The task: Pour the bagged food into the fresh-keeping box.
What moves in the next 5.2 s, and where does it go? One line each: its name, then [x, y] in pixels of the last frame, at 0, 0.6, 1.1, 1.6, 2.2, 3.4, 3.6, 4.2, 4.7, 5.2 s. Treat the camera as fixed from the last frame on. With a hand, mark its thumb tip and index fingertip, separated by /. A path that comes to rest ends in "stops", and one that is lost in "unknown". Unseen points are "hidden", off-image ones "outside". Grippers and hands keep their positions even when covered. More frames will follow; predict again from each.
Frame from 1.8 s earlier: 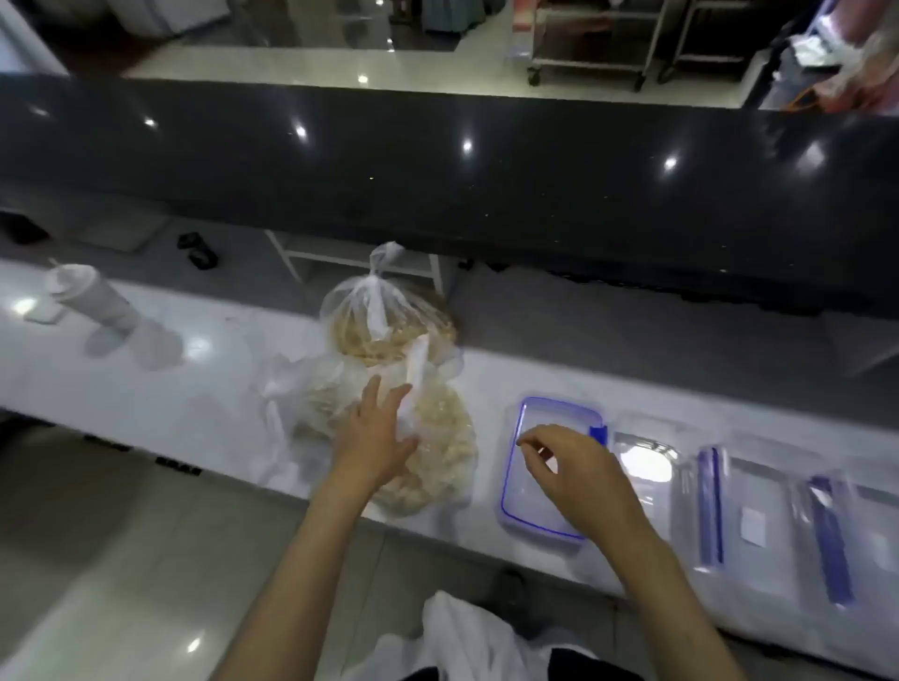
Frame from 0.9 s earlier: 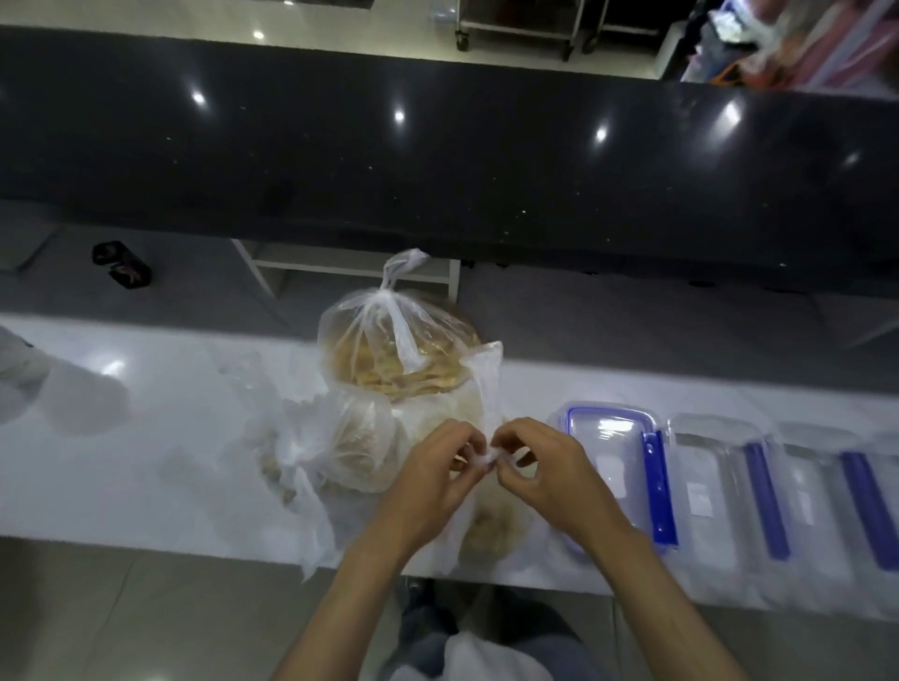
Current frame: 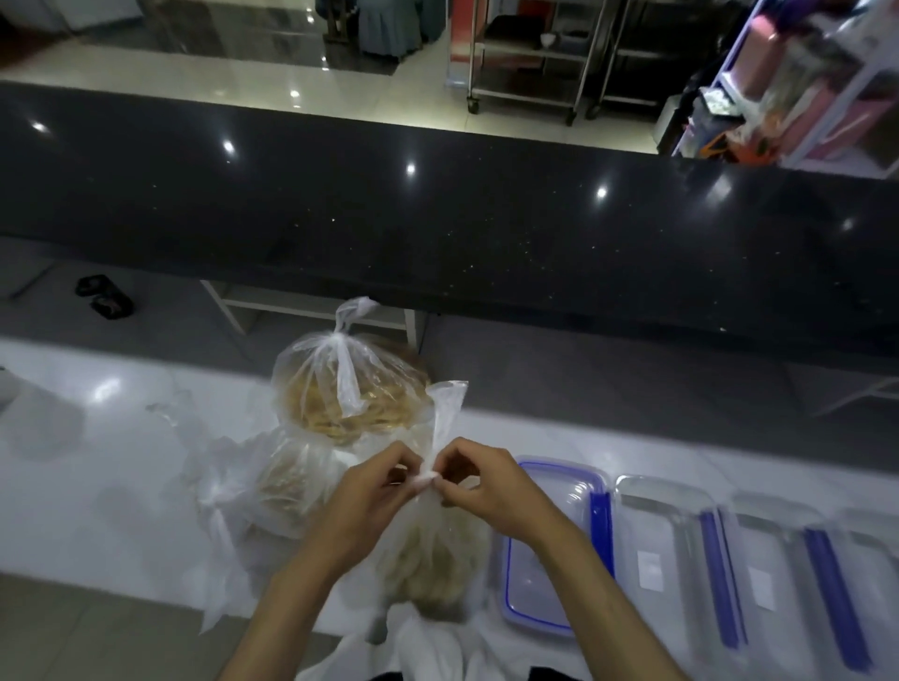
plastic bag of pale round food pieces: [428, 536] [436, 531] [439, 548] [442, 540] [459, 525] [445, 534] [441, 535] [440, 505] [445, 528] [430, 530]
left hand: [430, 477]/[418, 480] [431, 501]/[429, 488] [433, 506]/[434, 495] [455, 512]/[452, 510] [450, 471]/[434, 477] [411, 504]/[445, 458] [413, 527]/[450, 483] [358, 456]/[372, 466] [457, 498]/[464, 445] [433, 468]/[437, 454]
right hand: [431, 483]/[435, 477] [458, 473]/[454, 486] [450, 485]/[443, 481] [473, 461]/[470, 473] [483, 439]/[480, 422] [497, 458]/[507, 436] [470, 497]/[477, 462] [493, 485]/[521, 470] [479, 468]/[493, 467] [430, 483]/[449, 458]

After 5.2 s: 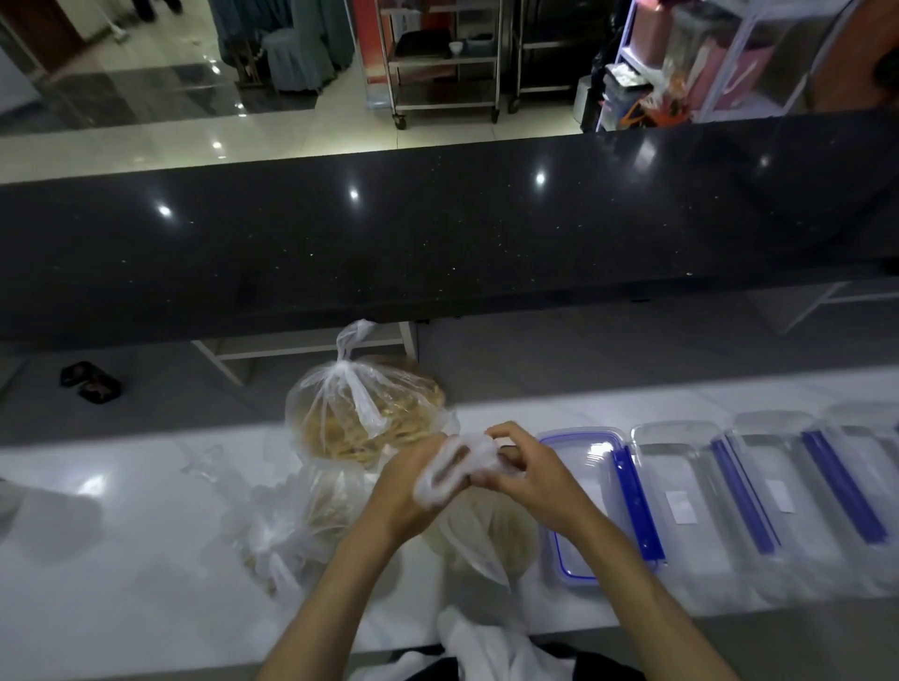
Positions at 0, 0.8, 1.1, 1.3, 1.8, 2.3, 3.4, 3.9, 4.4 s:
plastic bag of pale round food pieces: [480, 517] [455, 482] [456, 482] [461, 472] [458, 483] [457, 488] [805, 479] [768, 495] [729, 465]
left hand: [469, 459]/[467, 447] [429, 432]/[411, 446] [442, 435]/[432, 441] [399, 409]/[416, 420] [365, 430]/[330, 382] [400, 491]/[406, 464] [695, 406]/[710, 406] [695, 432]/[675, 391] [730, 486]/[718, 467]
right hand: [470, 474]/[481, 448] [498, 424]/[497, 422] [501, 402]/[485, 424] [542, 400]/[522, 418] [523, 432]/[518, 431] [509, 447]/[495, 461] [874, 414]/[834, 454] [795, 439]/[795, 474] [762, 438]/[746, 446]

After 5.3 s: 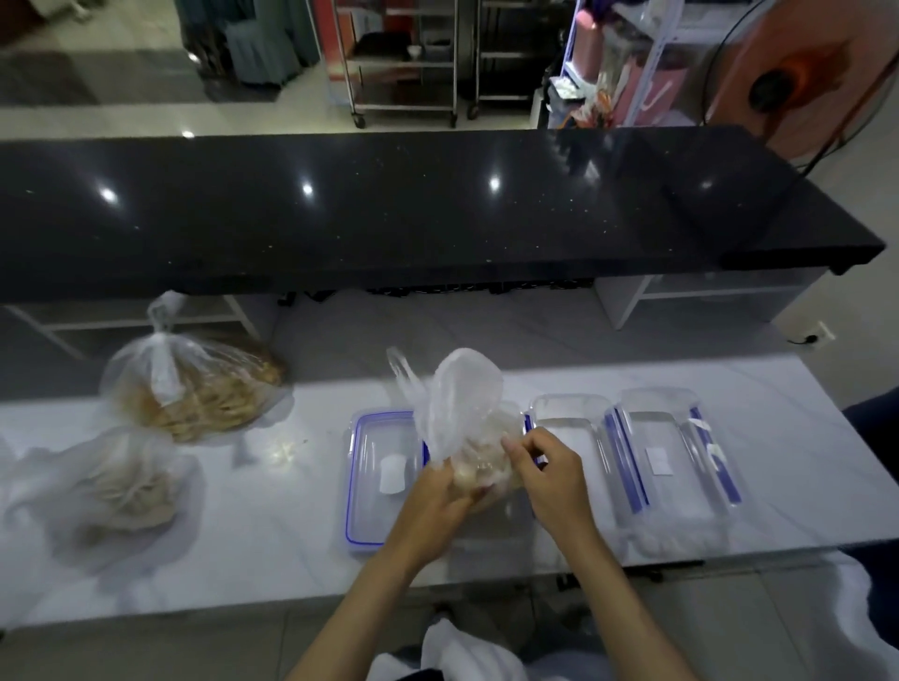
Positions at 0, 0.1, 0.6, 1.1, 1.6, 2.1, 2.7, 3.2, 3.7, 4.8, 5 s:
plastic bag of pale round food pieces: [471, 428] [464, 417] [467, 428] [465, 420] [467, 410] [468, 436] [472, 439] [467, 430] [452, 458] [467, 464] [472, 464]
left hand: [497, 475]/[508, 448] [491, 463]/[498, 431] [472, 450]/[480, 428] [472, 439]/[483, 418] [463, 405]/[484, 391] [489, 502]/[476, 435] [493, 478]/[469, 430] [474, 440]/[479, 414] [477, 478]/[459, 474] [457, 481]/[466, 435] [449, 462]/[460, 447]
right hand: [506, 437]/[513, 463] [508, 427]/[512, 454] [500, 450]/[502, 443] [504, 463]/[498, 449] [515, 411]/[519, 428] [511, 476]/[512, 482] [493, 477]/[502, 454] [516, 430]/[517, 450] [525, 476]/[525, 484] [500, 521]/[508, 473] [530, 495]/[520, 489]

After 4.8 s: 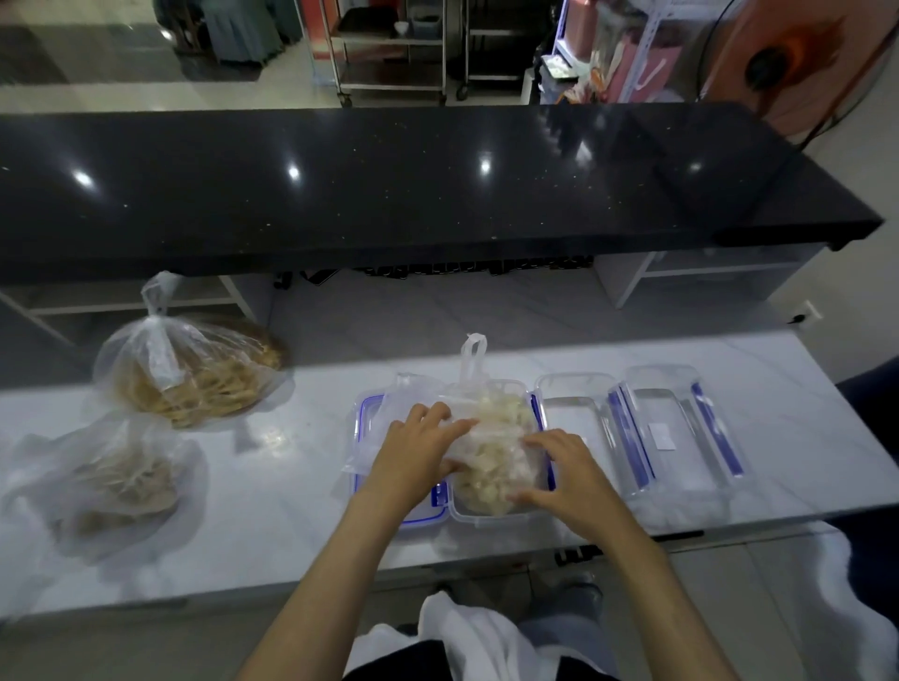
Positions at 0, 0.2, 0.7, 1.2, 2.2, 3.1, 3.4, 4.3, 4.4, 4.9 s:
plastic bag of pale round food pieces: [475, 442] [480, 442] [500, 427] [490, 427] [486, 422] [475, 402] [471, 398] [461, 396] [459, 394] [470, 391]
left hand: [465, 459]/[473, 413] [456, 440]/[467, 425] [466, 396]/[479, 399] [475, 421]/[485, 423] [502, 461]/[473, 385] [449, 383]/[466, 372] [452, 381]/[461, 369] [430, 377]/[438, 368] [427, 377]/[435, 369] [527, 438]/[493, 399]
right hand: [509, 496]/[516, 450] [538, 471]/[528, 465] [563, 407]/[548, 416] [530, 403]/[535, 383] [524, 430]/[524, 439] [542, 415]/[535, 421] [530, 410]/[535, 407] [519, 418]/[519, 419] [528, 411]/[526, 413] [506, 406]/[505, 389]

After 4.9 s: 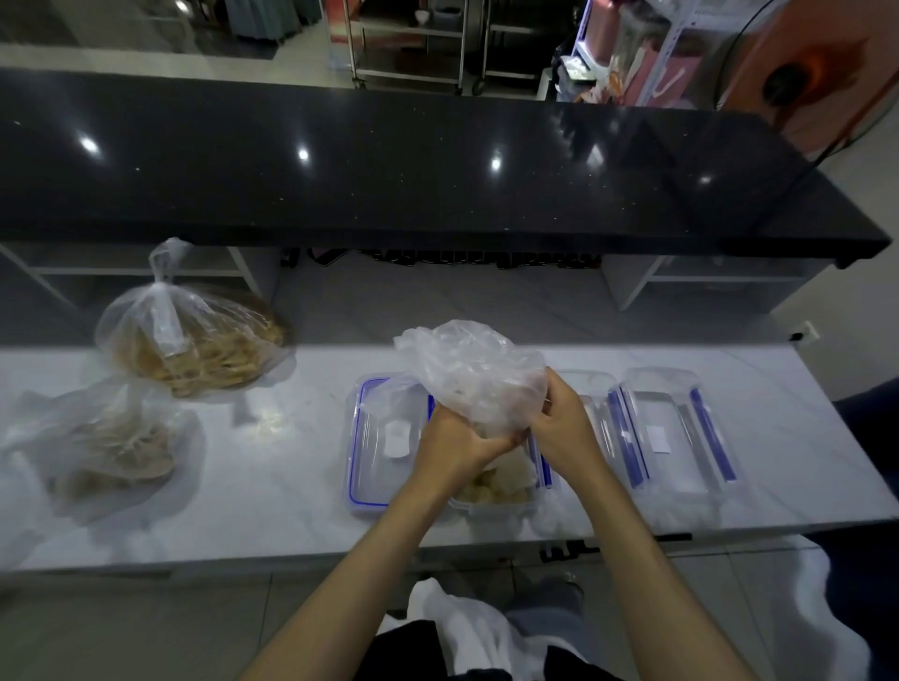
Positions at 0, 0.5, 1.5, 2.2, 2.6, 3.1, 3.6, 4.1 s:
plastic bag of pale round food pieces: [475, 379] [439, 361] [525, 298] [560, 275] [587, 286] [560, 324] [394, 319] [321, 313]
left hand: [529, 428]/[497, 388] [454, 381]/[442, 366] [537, 386]/[461, 284] [470, 330]/[457, 320] [450, 360]/[448, 329] [397, 405]/[415, 413] [278, 363]/[301, 355] [291, 360]/[302, 347]
right hand: [509, 396]/[510, 379] [504, 450]/[502, 422] [535, 294]/[514, 292] [613, 262]/[588, 262] [608, 300]/[610, 293] [620, 315]/[602, 315] [566, 310]/[580, 331] [366, 331]/[371, 331]

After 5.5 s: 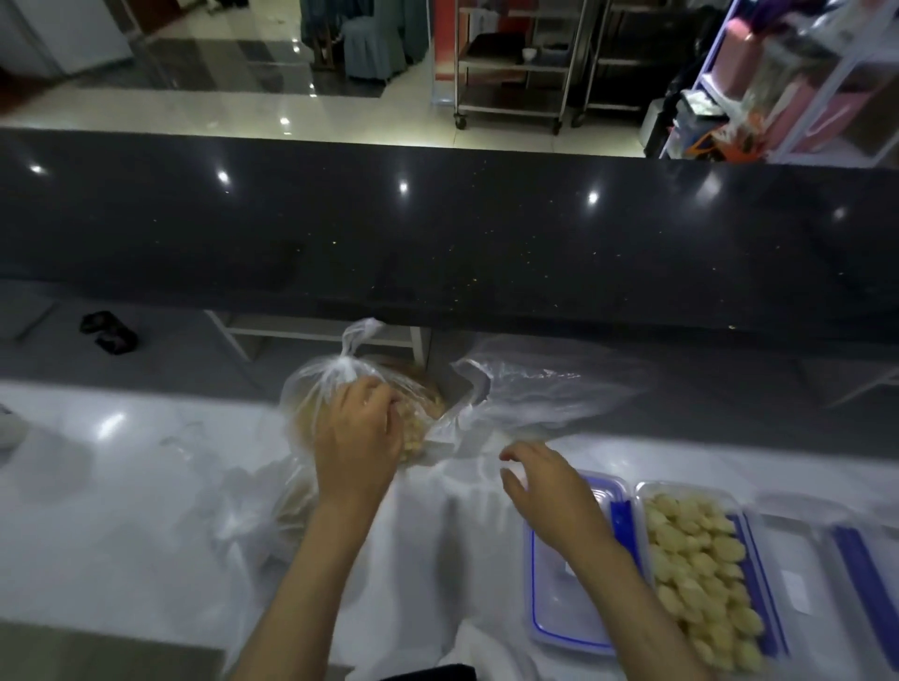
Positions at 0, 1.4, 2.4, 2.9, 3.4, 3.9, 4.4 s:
knotted plastic bag of golden food strips: [362, 407] [410, 428] [465, 511] [468, 518] [465, 512] [466, 505] [460, 500]
left hand: [387, 408]/[391, 405] [377, 374]/[366, 353] [460, 446]/[459, 433] [453, 460]/[438, 458] [449, 462]/[439, 461] [446, 435]/[453, 420] [445, 453]/[421, 462]
right hand: [505, 468]/[501, 459] [497, 441]/[491, 423] [459, 444]/[460, 430] [457, 458]/[453, 450] [478, 438]/[483, 439] [504, 418]/[506, 406] [502, 408]/[484, 435]

